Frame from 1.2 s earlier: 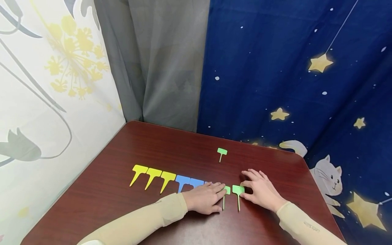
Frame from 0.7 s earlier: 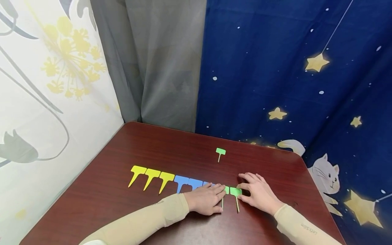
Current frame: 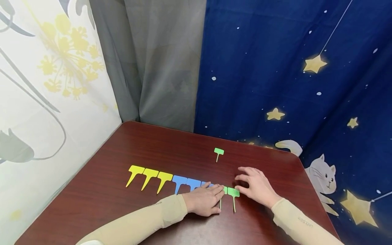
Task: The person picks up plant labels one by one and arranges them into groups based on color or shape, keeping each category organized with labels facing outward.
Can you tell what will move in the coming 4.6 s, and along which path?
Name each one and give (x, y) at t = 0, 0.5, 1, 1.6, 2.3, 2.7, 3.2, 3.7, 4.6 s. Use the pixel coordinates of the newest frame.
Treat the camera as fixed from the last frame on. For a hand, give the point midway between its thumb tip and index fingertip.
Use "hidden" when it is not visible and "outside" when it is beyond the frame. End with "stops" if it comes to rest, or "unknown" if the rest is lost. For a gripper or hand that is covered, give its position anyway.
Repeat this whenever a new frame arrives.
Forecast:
green T-shaped plant label: (219, 152) (219, 152) (219, 152) (219, 152) (217, 154) (217, 156) (220, 157) (225, 164) (239, 180)
left hand: (220, 203) (213, 195) (208, 194) (206, 196) (206, 196) (206, 196) (206, 196) (207, 198) (208, 195)
right hand: (232, 184) (222, 154) (214, 151) (214, 153) (213, 155) (216, 155) (219, 157) (224, 163) (238, 181)

